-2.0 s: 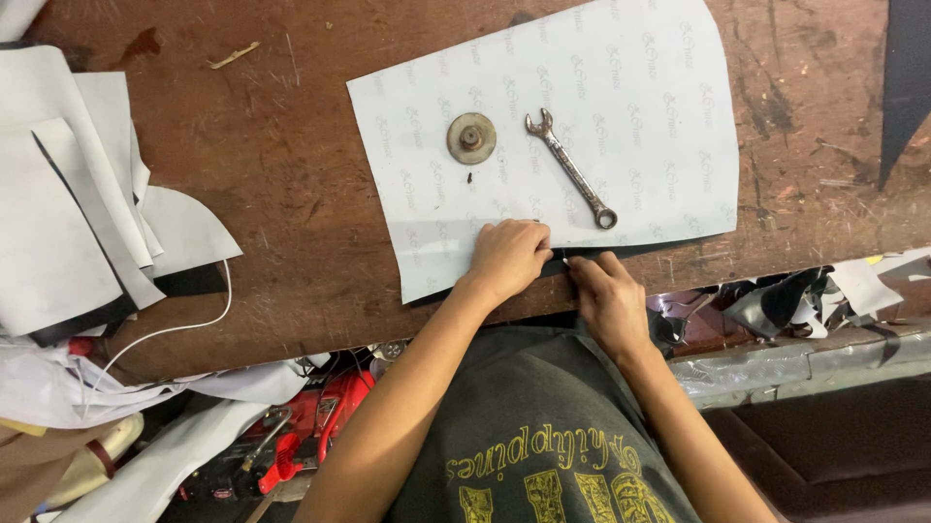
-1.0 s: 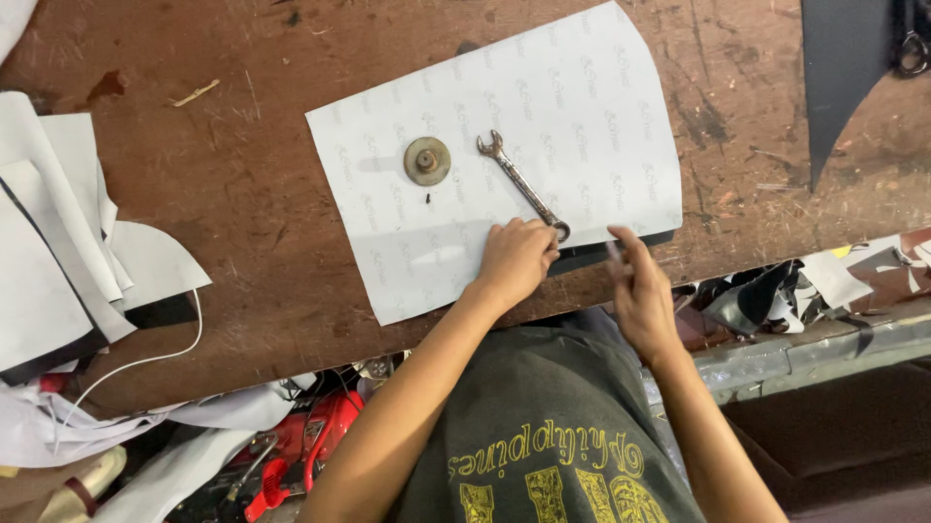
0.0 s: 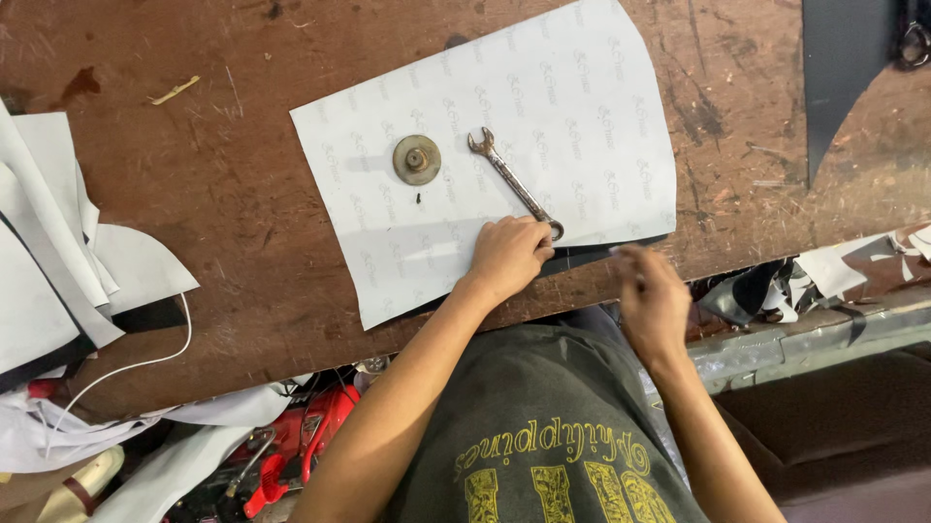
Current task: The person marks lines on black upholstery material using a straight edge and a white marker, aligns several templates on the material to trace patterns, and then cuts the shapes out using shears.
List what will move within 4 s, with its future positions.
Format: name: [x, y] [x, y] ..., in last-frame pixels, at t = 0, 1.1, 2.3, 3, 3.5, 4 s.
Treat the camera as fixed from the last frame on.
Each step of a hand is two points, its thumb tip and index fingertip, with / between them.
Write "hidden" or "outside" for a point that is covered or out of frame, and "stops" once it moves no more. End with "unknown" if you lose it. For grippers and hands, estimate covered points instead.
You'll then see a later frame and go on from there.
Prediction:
black upholstery panel with white backing: [492, 164] [484, 164] [506, 163] [442, 185] [445, 168] [447, 175]
white marker: [617, 254] [632, 256] [712, 218] [728, 177] [590, 179] [546, 214]
left hand: [549, 253]/[541, 252] [600, 241]/[586, 242] [531, 200]/[522, 202] [203, 309]/[161, 310] [512, 229]/[504, 178] [468, 86]/[450, 39]
right hand: [621, 267]/[616, 254] [631, 262]/[630, 250] [700, 249]/[682, 223] [683, 205]/[698, 173] [583, 224]/[573, 190] [525, 235]/[528, 199]

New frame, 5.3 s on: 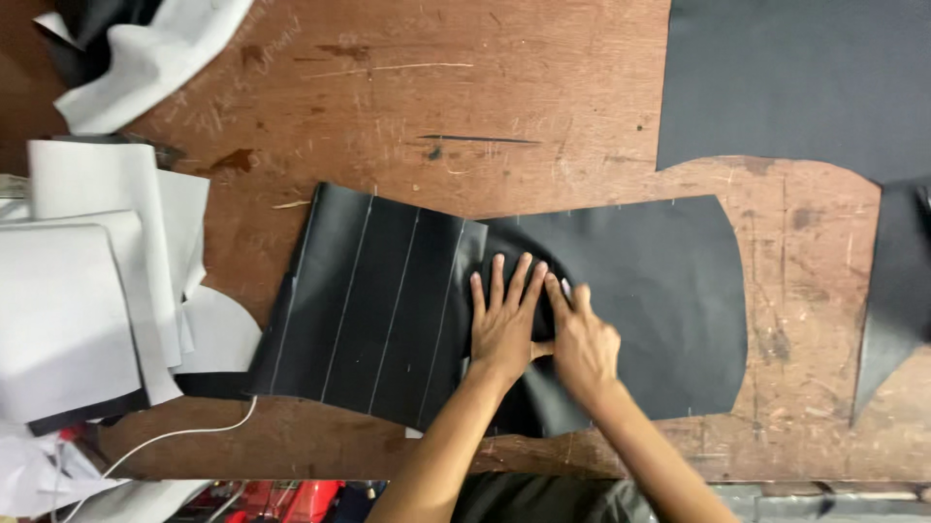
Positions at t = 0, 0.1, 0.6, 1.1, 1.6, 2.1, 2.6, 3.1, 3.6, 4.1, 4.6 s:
black upholstery panel with white backing: [502, 312] [502, 326] [505, 312] [507, 300] [503, 308] [510, 302] [495, 307] [542, 313] stops
white marker: [566, 291] [569, 285] [564, 236] [583, 338] [589, 386] [585, 391] [715, 465] [864, 360] outside [871, 367] [734, 418]
tan cardboard straight edge: hidden hidden hidden hidden hidden hidden outside outside outside [845, 316] [700, 325]
small black vinyl scrap: hidden hidden hidden hidden hidden hidden outside outside [910, 357] [817, 399] [687, 458]
left hand: [559, 356]/[541, 264] [559, 353]/[539, 262] [562, 354]/[537, 264] [552, 331]/[561, 263] [548, 359]/[562, 277] unknown
right hand: [564, 325]/[555, 269] [553, 312]/[551, 257] [555, 270]/[547, 223] [582, 372]/[557, 318] [592, 415]/[575, 368] [588, 436]/[573, 384] [689, 469]/[690, 442] [858, 369]/[874, 343] outside unknown

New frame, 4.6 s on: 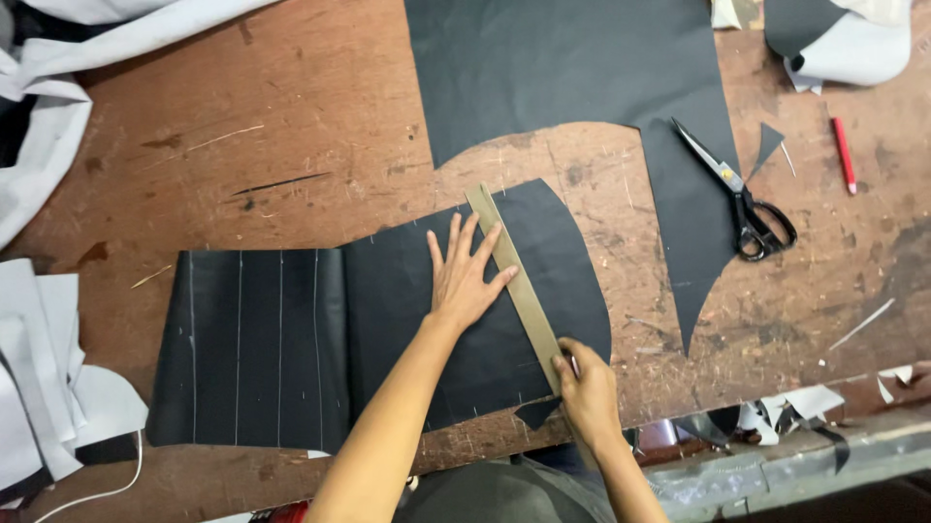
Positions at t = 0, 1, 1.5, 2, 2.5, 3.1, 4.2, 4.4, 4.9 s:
tan cardboard straight edge: [516, 288] [530, 307] [529, 306] [526, 304] stops
small black vinyl scrap: [535, 414] [544, 434] [541, 435] stops
left hand: [513, 269]/[495, 222] [517, 269]/[495, 219] [521, 268]/[497, 218] [519, 268]/[494, 217] [517, 301]/[492, 215] stops
right hand: [559, 357]/[564, 337] [561, 457]/[595, 432] [554, 461]/[583, 438] [555, 458]/[584, 438] [566, 413]/[575, 380] [560, 414]/[568, 379] [556, 435]/[573, 412] stops

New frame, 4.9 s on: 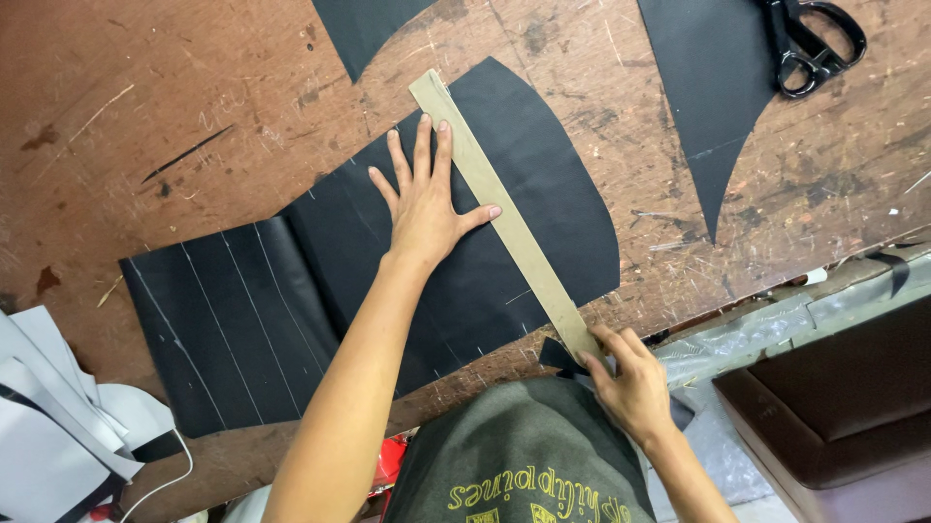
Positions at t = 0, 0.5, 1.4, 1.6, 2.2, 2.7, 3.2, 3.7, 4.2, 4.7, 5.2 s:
white marker: hidden [528, 186] [518, 194] [537, 230] [605, 364] [566, 383] [576, 380] [577, 382] [731, 363] [580, 390] [579, 382]
tan cardboard straight edge: [508, 218] [513, 230] [509, 229] [506, 225] [518, 244] [458, 258] [461, 249] stops
small black vinyl scrap: [556, 354] [556, 354] [556, 354] [556, 354] [564, 388] [536, 368] [539, 359] [539, 360] [723, 311] hidden hidden
left hand: [501, 219]/[442, 124] [500, 219]/[439, 123] [502, 220]/[442, 124] [501, 219]/[439, 122] [431, 248]/[395, 206] [439, 210]/[401, 163] [444, 208]/[401, 159] [445, 207]/[399, 158] [440, 208]/[395, 156] [444, 209]/[401, 155] [455, 228]/[399, 152]
right hand: [583, 354]/[595, 327] [533, 203]/[529, 195] [539, 200]/[532, 200] [602, 326]/[587, 310] [571, 396]/[596, 357] [536, 400]/[552, 369] [552, 397]/[560, 371] [551, 393]/[561, 371] [709, 346]/[712, 362] [559, 387]/[564, 379] [560, 386]/[565, 378]

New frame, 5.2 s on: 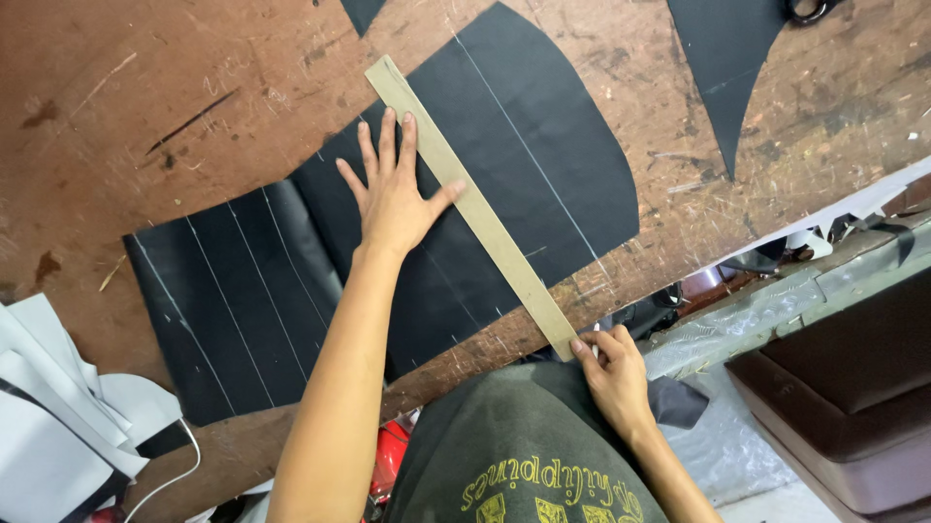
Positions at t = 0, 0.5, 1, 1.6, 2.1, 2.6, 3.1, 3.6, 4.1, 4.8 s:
white marker: [595, 341] [596, 344] [595, 344] [592, 344] [593, 343] [590, 343] [592, 340] [598, 345] [610, 314] [596, 300]
left hand: [465, 191]/[406, 119] [469, 210]/[408, 121] [468, 204]/[410, 125] [466, 205]/[411, 125] [464, 204]/[407, 126] stops
right hand: [576, 347]/[581, 340] [576, 345]/[581, 341] [576, 348]/[580, 344] [576, 349]/[578, 346] [575, 349]/[577, 346] [572, 348]/[574, 347] [573, 348]/[574, 347] [580, 352]/[584, 349] [604, 326]/[597, 307] [582, 318]/[579, 300]

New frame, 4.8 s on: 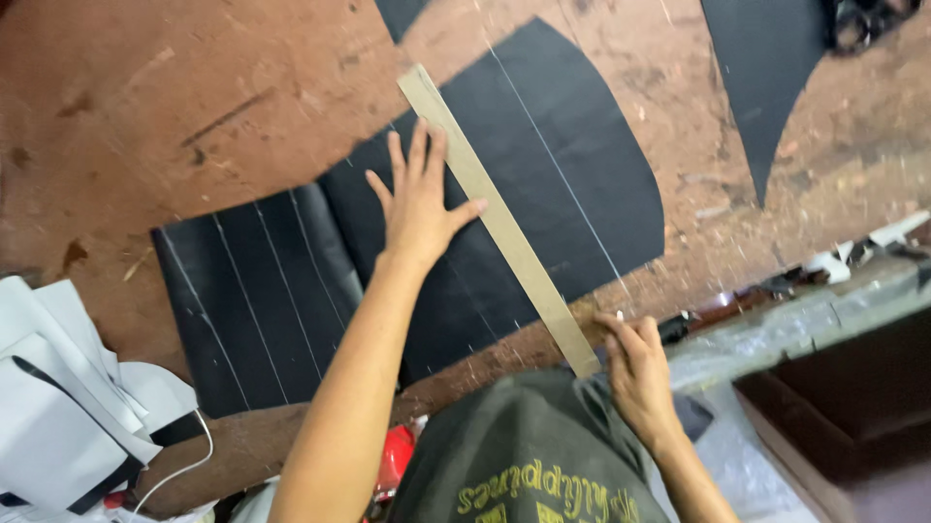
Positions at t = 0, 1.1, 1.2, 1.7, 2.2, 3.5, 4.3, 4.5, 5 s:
white marker: [620, 318] [507, 208] [545, 273] [598, 315] [560, 354] stops
tan cardboard straight edge: [499, 222] [491, 220] [491, 214] [484, 213] [464, 245] [461, 246] [458, 243] [460, 238] [466, 254]
left hand: [489, 210]/[440, 130] [484, 208]/[435, 127] [484, 208]/[434, 126] [474, 210]/[423, 135] [452, 222]/[403, 163] [450, 224]/[400, 163] [448, 224]/[411, 165] unknown
right hand: [604, 336]/[601, 317] [531, 213]/[518, 207] [571, 282]/[557, 273] [566, 354]/[578, 322] [537, 392]/[547, 346] stops

